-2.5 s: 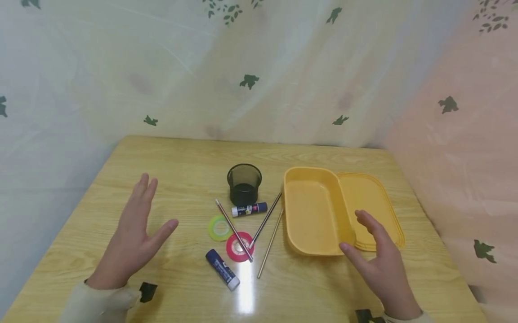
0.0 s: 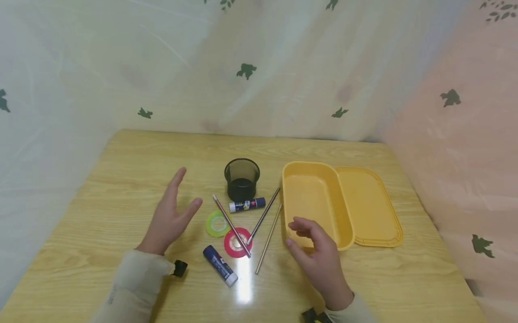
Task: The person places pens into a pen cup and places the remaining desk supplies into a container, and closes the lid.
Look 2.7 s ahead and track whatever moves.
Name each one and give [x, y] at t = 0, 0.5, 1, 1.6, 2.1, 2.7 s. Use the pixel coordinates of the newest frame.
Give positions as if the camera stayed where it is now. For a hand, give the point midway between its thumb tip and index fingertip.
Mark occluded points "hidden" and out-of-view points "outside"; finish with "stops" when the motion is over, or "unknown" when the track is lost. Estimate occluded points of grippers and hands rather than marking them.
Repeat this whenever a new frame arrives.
left hand: [194, 182] [207, 179] [213, 176] [219, 175] [226, 174] [229, 171]
right hand: [290, 231] [278, 232] [265, 237] [252, 244] [249, 248] [247, 252]

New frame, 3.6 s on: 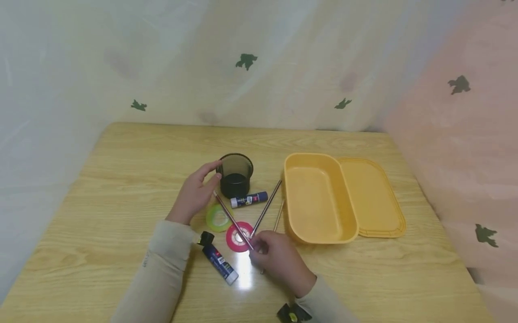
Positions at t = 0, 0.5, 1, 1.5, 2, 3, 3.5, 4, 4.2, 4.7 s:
red pencil: [234, 222] [230, 225] [234, 224] [236, 231] [239, 228] [257, 201] [264, 182] [261, 173] [261, 171] [256, 172]
right hand: [251, 251] [255, 245] [264, 236] [268, 234] [274, 231] [295, 201] [301, 182] [296, 173] [294, 169] [284, 169]

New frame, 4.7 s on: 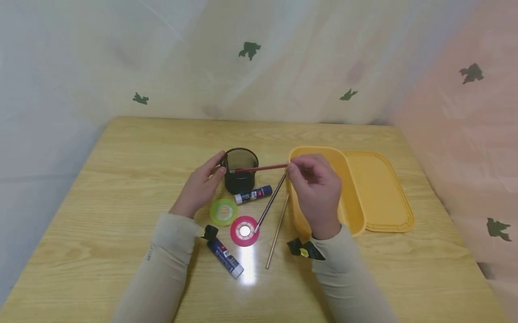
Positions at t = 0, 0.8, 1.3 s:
red pencil: [261, 168] [253, 173] [249, 173]
right hand: [291, 165] [275, 171] [269, 172]

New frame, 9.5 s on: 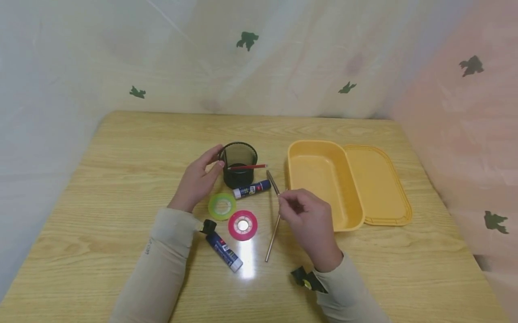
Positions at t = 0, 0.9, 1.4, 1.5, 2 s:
left hand: [223, 151] [281, 194] [278, 191] [274, 193] [232, 158]

